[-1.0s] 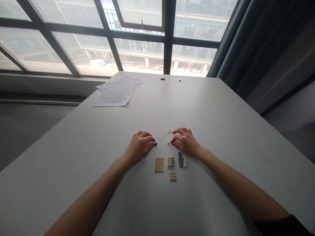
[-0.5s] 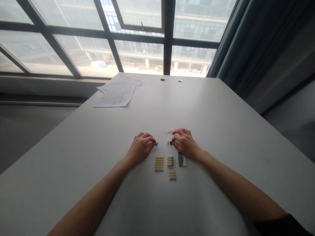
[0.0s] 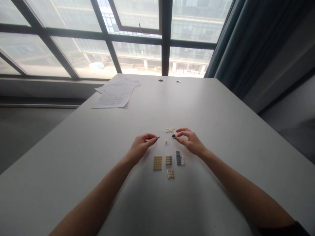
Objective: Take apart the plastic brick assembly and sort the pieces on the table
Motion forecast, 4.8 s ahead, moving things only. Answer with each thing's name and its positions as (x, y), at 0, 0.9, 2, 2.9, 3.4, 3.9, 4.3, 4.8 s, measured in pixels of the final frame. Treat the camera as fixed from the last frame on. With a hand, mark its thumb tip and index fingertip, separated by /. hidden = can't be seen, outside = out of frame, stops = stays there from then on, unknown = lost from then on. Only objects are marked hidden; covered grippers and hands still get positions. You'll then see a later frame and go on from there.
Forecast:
small black brick: (158, 138) (177, 147) stops
small black brick: (176, 138) (179, 147) stops
black square brick: (173, 136) (173, 136) (174, 137) (178, 142) stops
smooth white tile: hidden hidden hidden (177, 134) (177, 134) (180, 133) (182, 132) (184, 131)
left hand: (158, 139)/(158, 140) (176, 146)/(175, 148) (164, 141)/(164, 139) (163, 142)/(164, 140) (163, 139)/(164, 137) (178, 136)/(176, 132) (180, 135)/(176, 132) (180, 129)/(179, 128)
right hand: (177, 139)/(177, 140) (181, 147)/(180, 147) (176, 137)/(173, 136) (179, 142)/(177, 141) (182, 137)/(181, 131) (182, 137)/(181, 133) (182, 136)/(181, 133) (184, 132)/(184, 129)

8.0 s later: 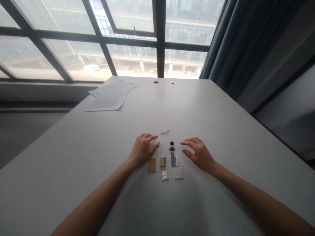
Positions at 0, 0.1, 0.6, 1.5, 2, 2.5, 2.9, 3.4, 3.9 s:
white studded plate: (167, 131) (167, 131) (166, 131) (176, 135) (182, 160) stops
right hand: (183, 150)/(180, 145) (180, 143)/(177, 138) (171, 132)/(167, 132) (177, 136)/(176, 133) (185, 163)/(183, 157) (184, 164)/(182, 158) (183, 164)/(180, 157) (177, 144)/(175, 138) (163, 134)/(163, 131)

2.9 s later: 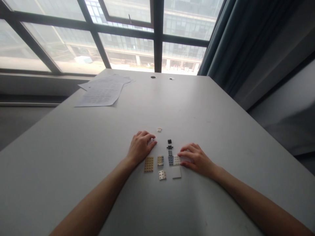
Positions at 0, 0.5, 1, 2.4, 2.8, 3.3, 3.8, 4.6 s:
small cream brick piece: (159, 130) (159, 130) (160, 131) (177, 151) stops
tiny white brick: (153, 140) (153, 139) (153, 141) (153, 140) (152, 140) (174, 150) (183, 156) (183, 148)
left hand: (156, 141)/(155, 139) (154, 142)/(155, 136) (155, 142)/(155, 139) (155, 141)/(155, 138) (154, 141)/(155, 139) (172, 152)/(170, 151) (168, 154)/(166, 151) (141, 144)/(141, 144)
right hand: (181, 163)/(178, 156) (175, 142)/(172, 136) (160, 131)/(160, 129) (179, 149)/(176, 150) (180, 147)/(178, 148) (179, 153)/(177, 149) (185, 156)/(184, 156) (184, 149)/(184, 149)

